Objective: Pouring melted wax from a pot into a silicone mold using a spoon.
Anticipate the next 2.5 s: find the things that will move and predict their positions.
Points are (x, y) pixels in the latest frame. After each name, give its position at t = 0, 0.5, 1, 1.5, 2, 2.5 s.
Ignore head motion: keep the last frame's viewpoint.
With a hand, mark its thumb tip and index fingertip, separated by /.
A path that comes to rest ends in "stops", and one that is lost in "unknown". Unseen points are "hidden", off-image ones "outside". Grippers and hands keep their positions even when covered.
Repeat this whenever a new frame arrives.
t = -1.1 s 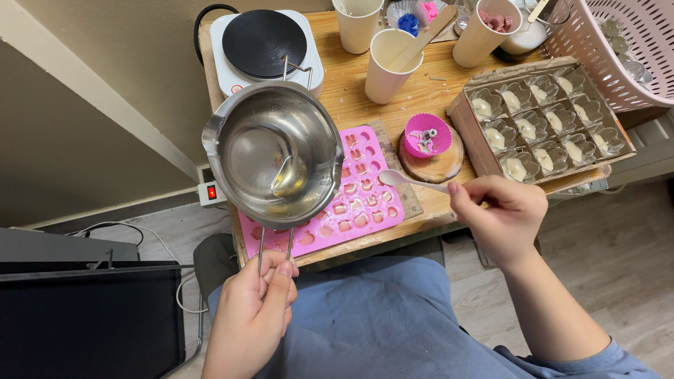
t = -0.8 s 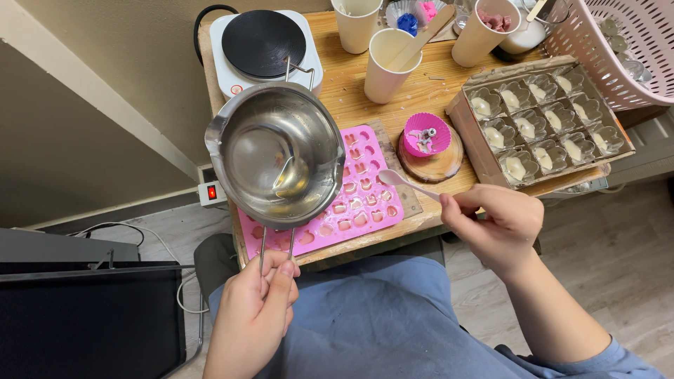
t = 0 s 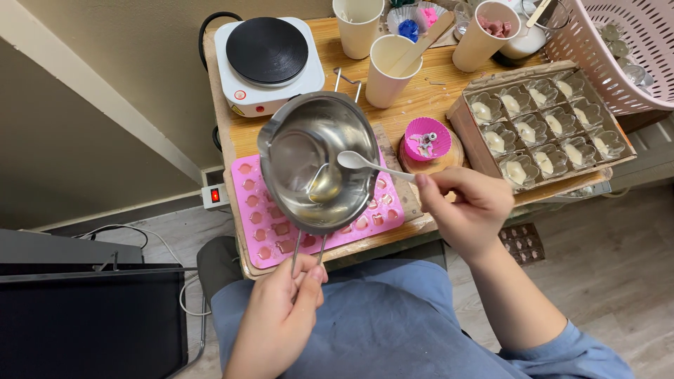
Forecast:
stainless steel melting pot: (319, 162) (328, 163) (327, 162) (325, 161) (311, 158) (274, 151)
white plastic spoon: (379, 168) (361, 192) (367, 186) (373, 178) (391, 165) (417, 165)
left hand: (317, 276)/(322, 281) (324, 278)/(327, 280) (322, 279)/(326, 278) (320, 278)/(326, 278) (313, 270)/(317, 273) (289, 262)/(296, 269)
right hand: (422, 173)/(424, 178) (403, 192)/(405, 201) (416, 172)/(421, 187) (425, 165)/(426, 177) (445, 154)/(448, 168) (468, 158)/(466, 171)

